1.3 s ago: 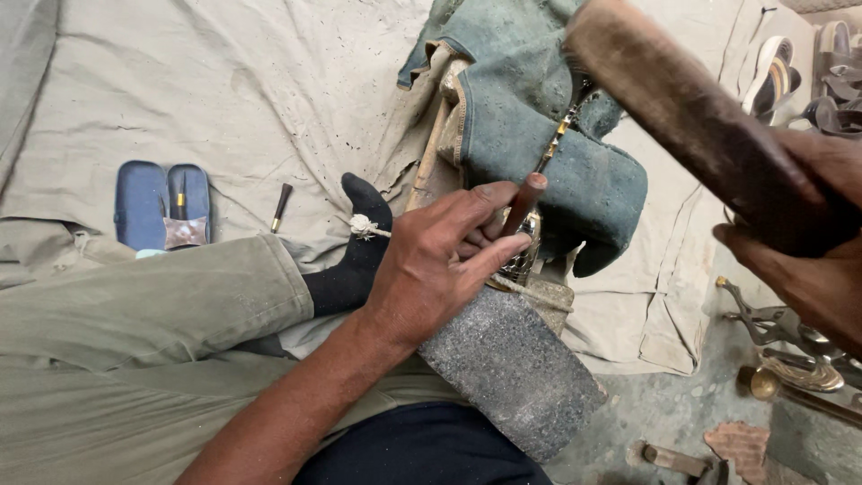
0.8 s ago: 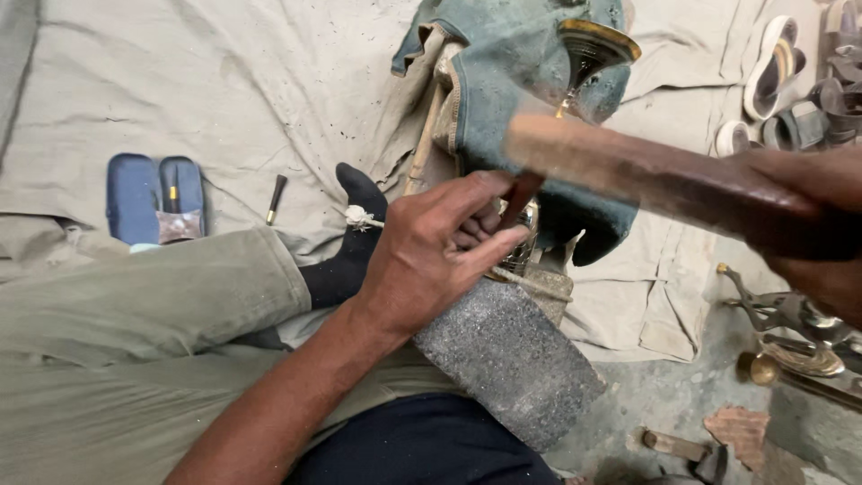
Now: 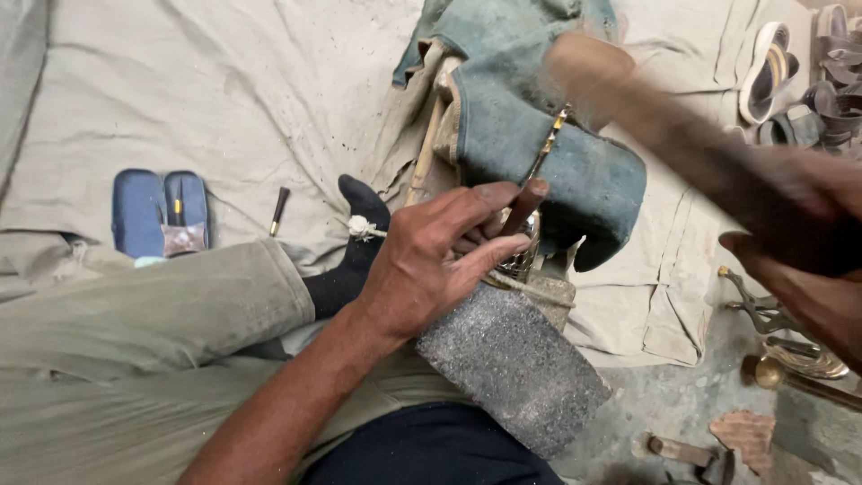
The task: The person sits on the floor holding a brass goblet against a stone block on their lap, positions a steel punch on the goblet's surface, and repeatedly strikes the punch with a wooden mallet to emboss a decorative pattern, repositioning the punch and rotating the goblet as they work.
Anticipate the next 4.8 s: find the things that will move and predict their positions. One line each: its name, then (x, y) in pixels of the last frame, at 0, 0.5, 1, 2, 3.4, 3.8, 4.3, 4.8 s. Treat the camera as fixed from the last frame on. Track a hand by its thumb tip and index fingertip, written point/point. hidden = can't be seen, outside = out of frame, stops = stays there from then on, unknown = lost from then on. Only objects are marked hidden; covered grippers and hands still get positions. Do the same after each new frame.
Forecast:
wooden mallet: (700, 151) (807, 141) (763, 261) (691, 184) (666, 200) (669, 198) (751, 148) (685, 181)
rusty steel punch: (523, 209) (523, 215) (547, 183) (559, 184) (567, 185) stops
left hand: (523, 252)/(522, 188) (520, 258)/(534, 200) (542, 228)/(556, 162) (547, 223)/(567, 162) (549, 223)/(574, 160) (554, 224)/(575, 160) (548, 228)/(573, 165) (554, 226)/(584, 158)
right hand: (737, 253)/(748, 239) (720, 288)/(725, 236) (708, 257)/(759, 182) (681, 262)/(694, 192) (683, 263)/(703, 208) (676, 263)/(696, 219) (684, 263)/(699, 215) (689, 270)/(704, 213)

